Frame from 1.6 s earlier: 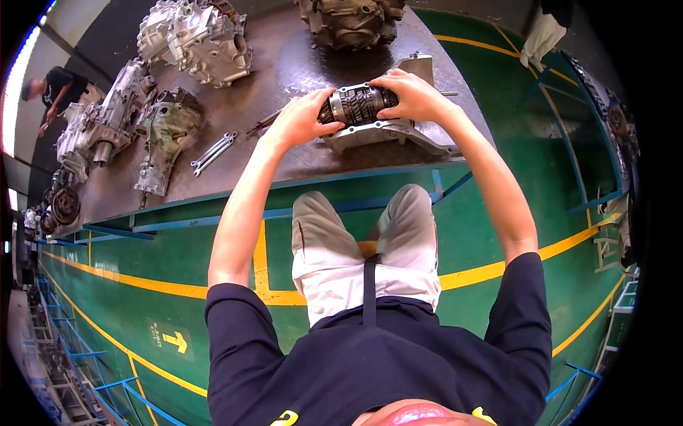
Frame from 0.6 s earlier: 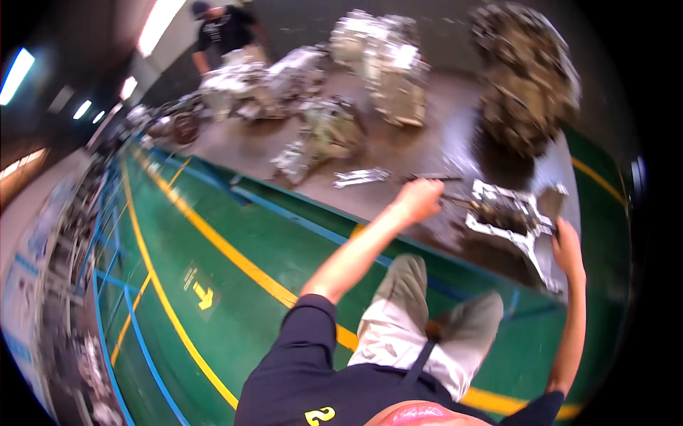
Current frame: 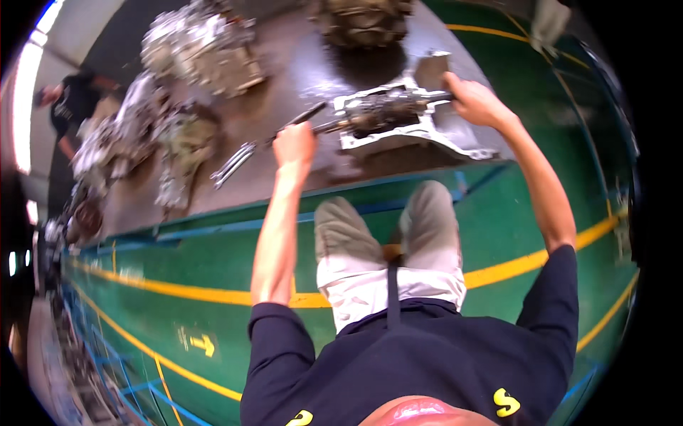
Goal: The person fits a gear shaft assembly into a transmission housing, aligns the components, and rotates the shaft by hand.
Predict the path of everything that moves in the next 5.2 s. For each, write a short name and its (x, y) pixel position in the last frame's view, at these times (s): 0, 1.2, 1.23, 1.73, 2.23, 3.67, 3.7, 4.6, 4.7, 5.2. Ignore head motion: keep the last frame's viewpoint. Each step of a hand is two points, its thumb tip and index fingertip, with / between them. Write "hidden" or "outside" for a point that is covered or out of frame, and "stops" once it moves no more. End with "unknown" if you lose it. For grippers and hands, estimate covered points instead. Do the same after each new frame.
steel gear shaft assembly: (382, 112) (397, 118) (396, 117) (399, 115) (400, 117) (383, 115) (387, 116) (395, 114) (399, 114) (404, 112)
left hand: (307, 132)/(305, 136) (355, 133)/(349, 118) (356, 132)/(349, 118) (357, 129)/(352, 119) (356, 131)/(352, 119) (349, 128)/(341, 112) (347, 129)/(339, 114) (335, 136)/(325, 128) (336, 138)/(325, 135) (327, 127)/(325, 127)
right hand: (460, 101)/(449, 83) (447, 130)/(445, 100) (448, 130)/(445, 99) (450, 125)/(449, 98) (451, 129)/(447, 99) (431, 129)/(436, 97) (428, 130)/(433, 97) (471, 114)/(470, 101) stops

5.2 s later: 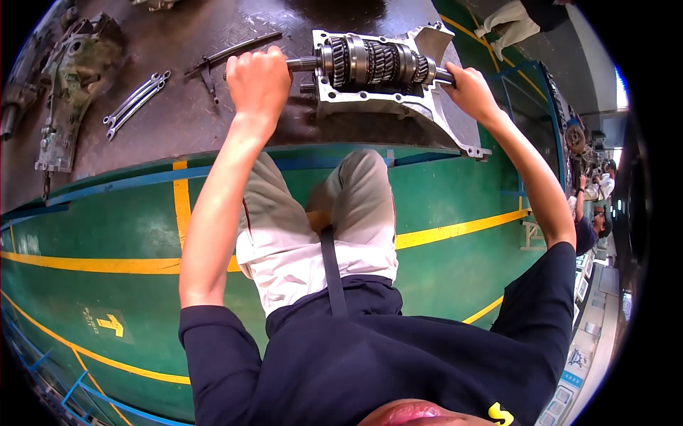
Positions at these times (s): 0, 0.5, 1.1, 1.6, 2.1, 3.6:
steel gear shaft assembly: (375, 63) (382, 60) (341, 66) stops
left hand: (273, 57)/(269, 57) (280, 59)/(273, 53) (254, 70)/(247, 69) (249, 67)/(246, 66) unknown
right hand: (445, 85)/(449, 74) (452, 83)/(454, 78) (422, 85)/(425, 83) stops

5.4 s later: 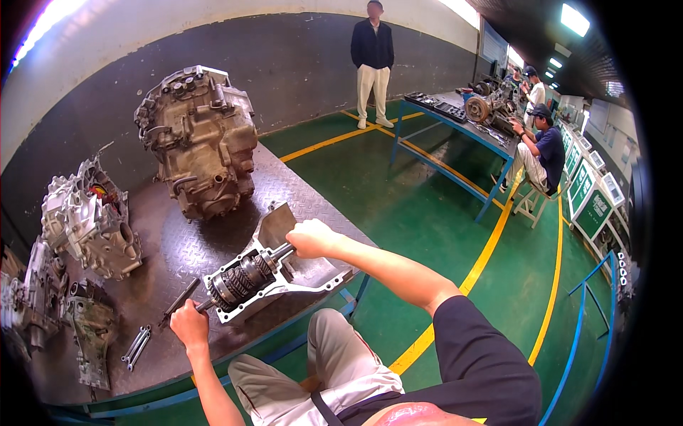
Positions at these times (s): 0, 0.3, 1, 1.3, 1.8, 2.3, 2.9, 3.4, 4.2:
right hand: (300, 249)/(301, 245) (300, 250)/(300, 246) (295, 252)/(297, 247) (295, 250)/(297, 244) (300, 242)/(303, 240) (305, 235)/(308, 233) (264, 264)/(243, 240) unknown

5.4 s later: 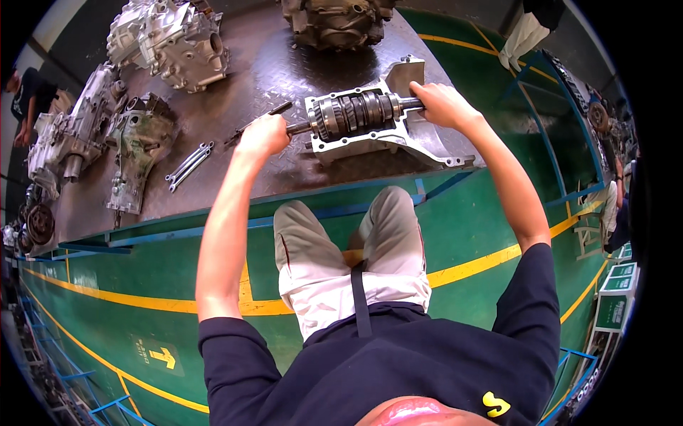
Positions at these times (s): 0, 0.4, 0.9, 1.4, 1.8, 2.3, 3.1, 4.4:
steel gear shaft assembly: (355, 113) (355, 114) (354, 114) (354, 107) (360, 108) (360, 104) (321, 109) (313, 108)
left hand: (280, 133)/(275, 132) (277, 133)/(275, 132) (280, 126)/(279, 126) (289, 141)/(277, 142) (285, 120)/(282, 122) (289, 125)/(283, 127) (272, 125)/(261, 128) (270, 129)/(261, 122)
right hand: (427, 108)/(420, 94) (427, 113)/(411, 95) (353, 122)/(339, 88) (334, 123)/(318, 87) (385, 125)/(373, 94) (469, 193)/(468, 183) (413, 241)/(412, 235) (400, 240)/(399, 233)

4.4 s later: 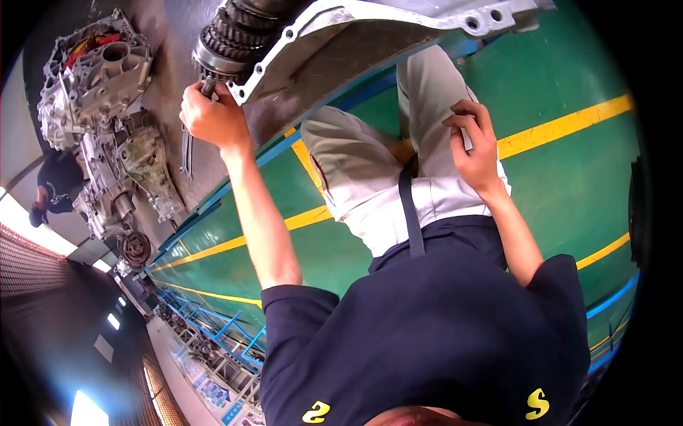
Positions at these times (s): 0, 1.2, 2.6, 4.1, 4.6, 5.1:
steel gear shaft assembly: (245, 19) (269, 18) (275, 12) outside outside (288, 4)
left hand: (216, 80)/(201, 84) (202, 78)/(191, 69) (229, 94)/(214, 78) (235, 78)/(229, 85) (233, 76)/(230, 78) (241, 80)/(216, 79)
right hand: (454, 131)/(450, 123) (462, 122)/(453, 114) (469, 123)/(462, 114) (464, 130)/(454, 125) (476, 130)/(467, 124) (474, 129)/(466, 123)

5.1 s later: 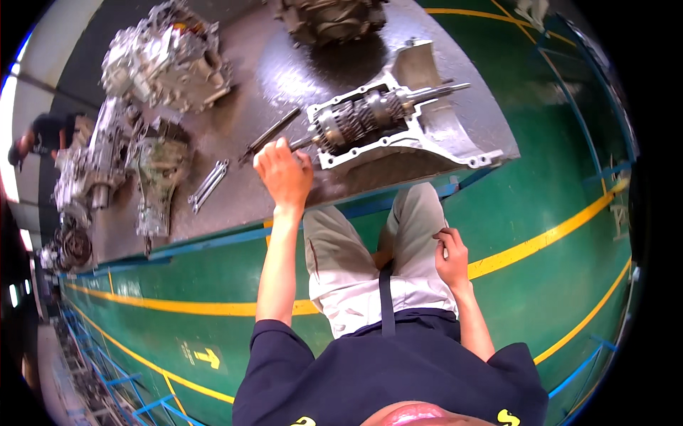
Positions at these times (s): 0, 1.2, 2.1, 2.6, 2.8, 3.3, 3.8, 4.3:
steel gear shaft assembly: (361, 118) (359, 108) (374, 102) (379, 98) (377, 99) (373, 102) (372, 108) (371, 108)
left hand: (297, 153)/(284, 140) (293, 133)/(287, 124) (298, 135)/(295, 137) (304, 138)/(302, 137) (309, 149)/(313, 148) (296, 136)/(294, 136) (301, 148)/(295, 148) (294, 142)/(290, 144)
right hand: (443, 241)/(439, 236) (539, 201)/(535, 194) (455, 104)/(438, 88) (453, 84)/(437, 72) (453, 83)/(438, 71) (446, 90)/(436, 83) (452, 89)/(435, 76) (446, 93)/(436, 85)

